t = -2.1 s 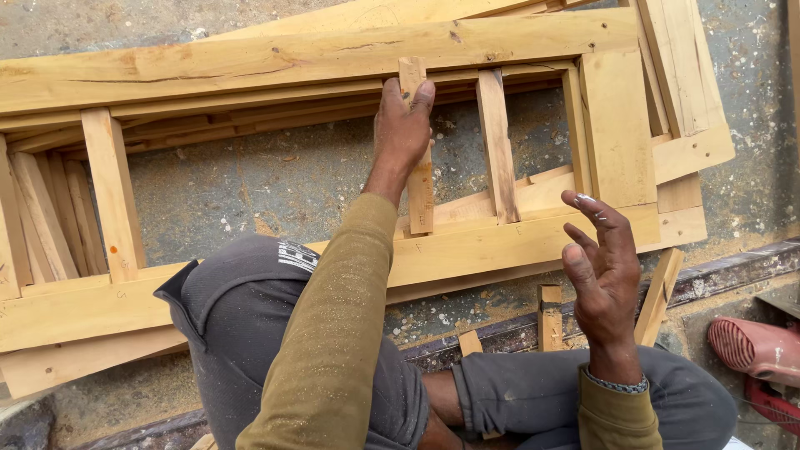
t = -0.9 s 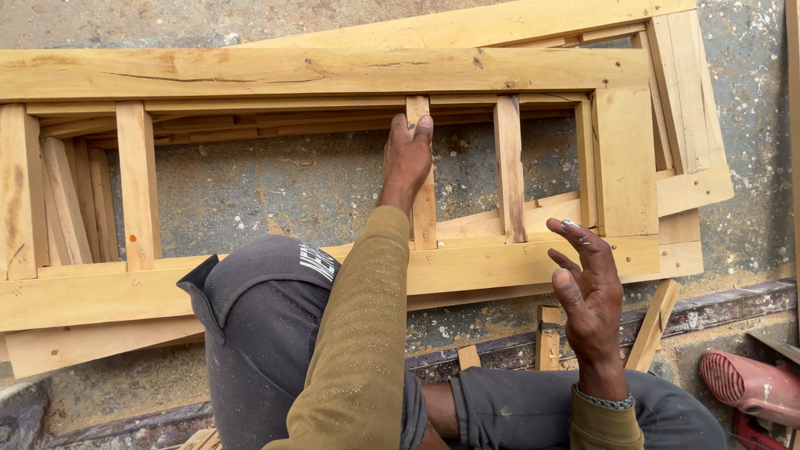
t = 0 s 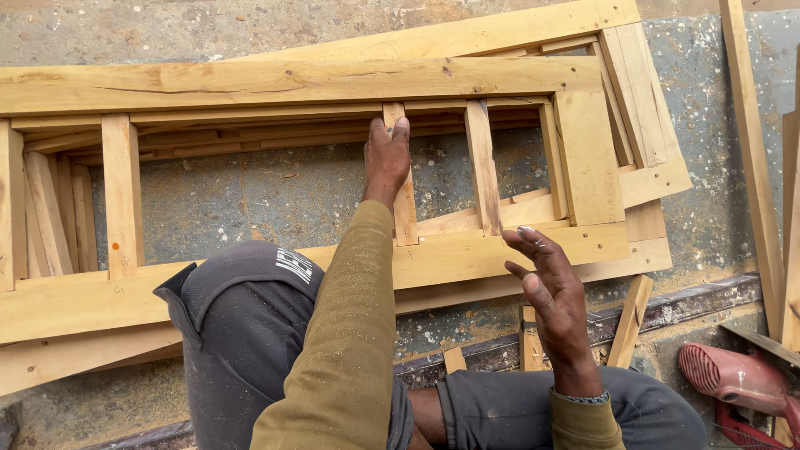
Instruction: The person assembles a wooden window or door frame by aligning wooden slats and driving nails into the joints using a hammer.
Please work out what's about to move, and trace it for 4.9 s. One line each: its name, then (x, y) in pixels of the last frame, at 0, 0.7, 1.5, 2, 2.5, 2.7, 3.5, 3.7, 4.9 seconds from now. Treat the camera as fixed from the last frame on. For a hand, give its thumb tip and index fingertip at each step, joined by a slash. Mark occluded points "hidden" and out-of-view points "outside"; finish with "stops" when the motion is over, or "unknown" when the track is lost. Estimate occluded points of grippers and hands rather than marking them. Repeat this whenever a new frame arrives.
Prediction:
short wooden slat with dark band: (401, 175) (456, 163) stops
ball-peen hammer with wooden handle: hidden hidden outside outside outside outside outside outside (617, 289)
left hand: (403, 117)/(379, 116) (445, 200)/(426, 178) (353, 274)/(338, 243) (279, 271)/(244, 223) (303, 283)/(286, 236) (287, 242)/(259, 226) (605, 326)/(607, 326) (616, 317)/(615, 315) (517, 108)/(520, 105)
right hand: (526, 275)/(523, 228) outside outside outside outside outside outside outside (584, 319)/(587, 304)

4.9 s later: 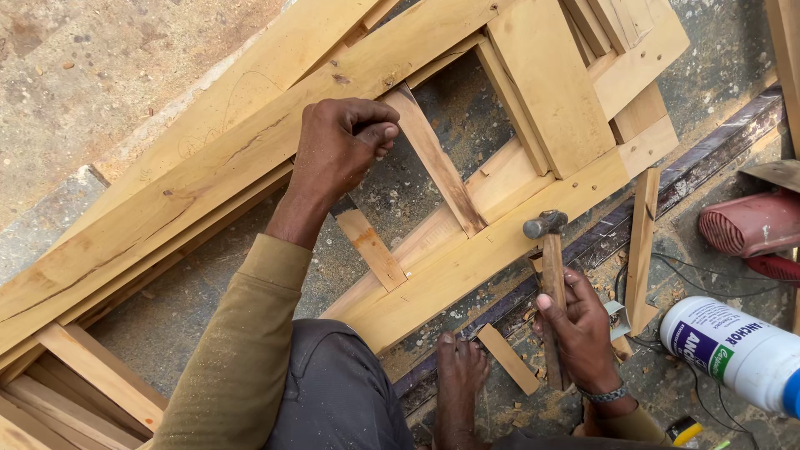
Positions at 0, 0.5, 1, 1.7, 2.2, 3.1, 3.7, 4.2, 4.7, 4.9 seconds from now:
wooden frame with crossbars: (300, 238) (321, 252) (308, 245) (262, 272) (275, 273) (320, 241) (310, 267) (314, 253) (312, 258) (301, 268)
second wooden frame: (344, 194) (344, 194) (344, 194) (344, 194) (344, 194) (343, 200) (344, 228) (345, 196) (364, 210) (366, 230)
ball-peen hammer with wooden handle: (552, 290) (542, 281) (563, 259) (544, 222) (554, 229) (569, 205) (567, 234) (564, 222) (562, 213) (547, 232)
left hand: (393, 124)/(396, 114) (129, 158)/(138, 175) (124, 172)/(132, 182) (223, 220)/(231, 211) (202, 174)/(206, 173) (194, 147)/(188, 156) (172, 224)/(177, 236) (161, 210)/(157, 208) (171, 201)/(171, 196) (134, 233)/(145, 239)
right hand: (542, 296)/(550, 265) (501, 271)/(529, 269) (509, 239)/(552, 229) (505, 200)/(541, 195) (516, 206)/(554, 190) (544, 213)/(581, 175) (543, 233)/(588, 200) unknown

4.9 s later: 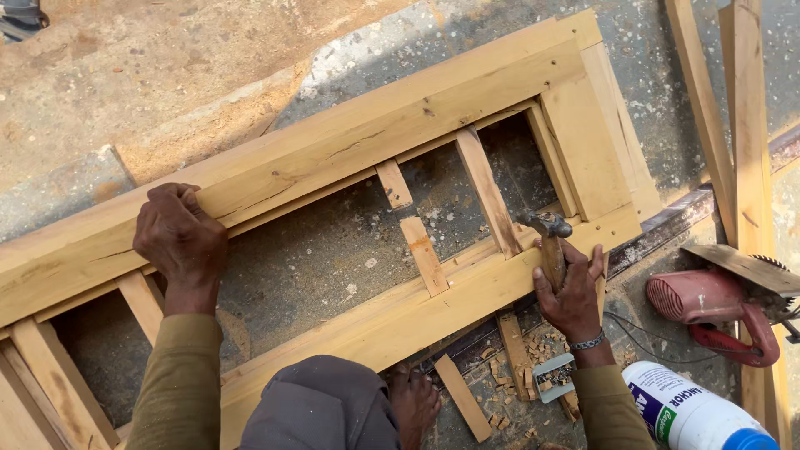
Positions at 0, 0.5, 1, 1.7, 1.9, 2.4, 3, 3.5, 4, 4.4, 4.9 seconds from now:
wooden frame with crossbars: (319, 262) (357, 265) (384, 246) stops
ball-peen hammer with wooden handle: (551, 256) (572, 285) (708, 250) (484, 236) (482, 245) (480, 242) (483, 242) (490, 237) (475, 230) (479, 223) (484, 223)
left hand: (181, 192)/(189, 200) (266, 181)/(263, 184) (454, 160)/(472, 157) (468, 148)/(479, 143) (467, 152)/(488, 136) (469, 157)/(496, 137) (464, 165)/(474, 160) (458, 155)/(470, 147) (454, 156)/(476, 143) (462, 154)/(473, 149) (455, 162)/(462, 163)
right hand: (537, 272)/(557, 247) (559, 291)/(581, 268) (691, 279)/(741, 205) (467, 245)/(482, 225) (463, 257)/(482, 234) (456, 257)/(480, 231) (457, 259)/(494, 234) (462, 252)/(501, 226) (448, 248)/(485, 223) (451, 242)/(490, 221) (460, 238)/(498, 219)

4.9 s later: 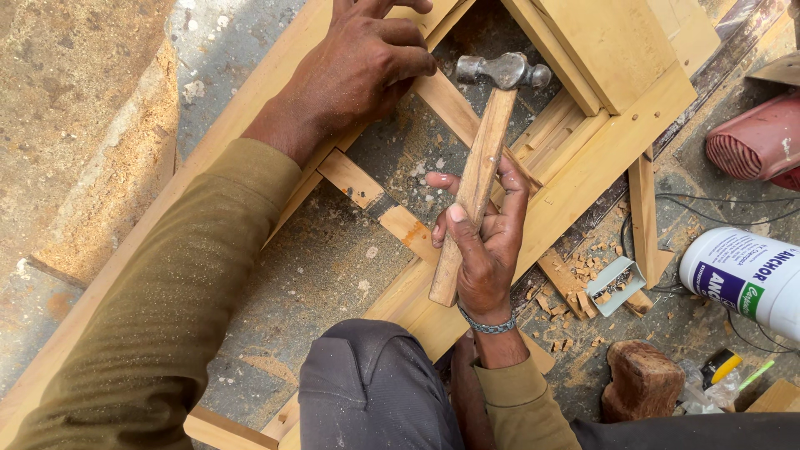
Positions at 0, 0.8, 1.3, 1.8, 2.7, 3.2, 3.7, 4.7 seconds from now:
ball-peen hammer with wooden handle: (480, 170) (475, 174) (467, 169) (453, 163) (442, 161) (476, 171) (439, 157) (416, 146)
left hand: (412, 79)/(422, 77) (419, 80)/(420, 75) (424, 78)/(426, 72) (424, 77)/(424, 68) (421, 81)/(423, 71) (414, 132)/(413, 29) (437, 105)/outside (429, 110)/outside
right hand: (453, 207)/(496, 153) (451, 207)/(490, 154) (451, 208)/(492, 154) (425, 202)/(476, 153) (420, 206)/(473, 160) (431, 212)/(462, 184) (408, 195)/(412, 182) (385, 179)/(399, 178)

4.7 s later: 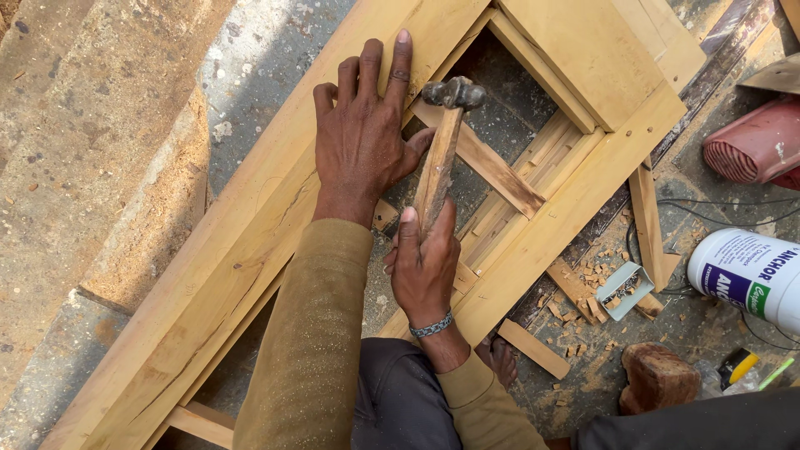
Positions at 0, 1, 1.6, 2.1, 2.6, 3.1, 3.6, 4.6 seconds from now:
ball-peen hammer with wooden handle: (435, 172) (571, 158) (528, 183) (525, 179) (445, 196) (416, 189) (426, 182) (430, 213)
left hand: (444, 137)/(401, 30) (425, 144)/(383, 53) (420, 135)/(378, 58) (409, 132)/(383, 64) (396, 134)/(398, 71) (387, 124)/(397, 71) stops
right hand: (409, 206)/(421, 201) (533, 195)/(536, 183) (509, 202)/(517, 183) (507, 193)/(523, 179) (417, 218)/(426, 204) (393, 218)/(441, 196) (409, 201)/(457, 185) (414, 224)/(451, 208)

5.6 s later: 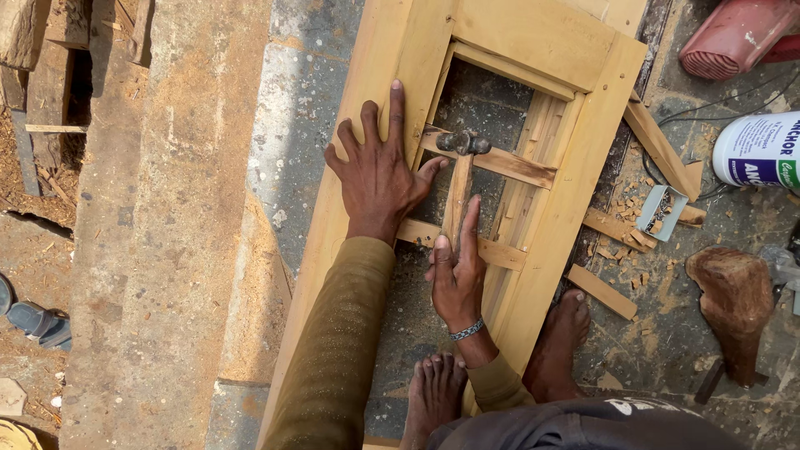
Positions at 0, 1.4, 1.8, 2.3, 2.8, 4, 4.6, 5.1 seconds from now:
ball-peen hammer with wooden handle: (456, 202) (472, 176) (466, 178) (474, 208) (455, 205) (549, 176) (524, 164) (529, 158)
left hand: (448, 162)/(397, 87) (469, 143)/(423, 67) (469, 145)/(423, 67) (437, 122)/(432, 72) (430, 125)/(426, 76) (426, 123)/(425, 71) (431, 124)/(435, 73) (434, 124)/(436, 71)
right hand: (441, 234)/(483, 199) (461, 207)/(496, 169) (456, 208)/(498, 172) (469, 223)/(500, 198) (447, 214)/(474, 191) (547, 197)/(560, 170) (527, 185)/(546, 173) (520, 192)/(538, 183)

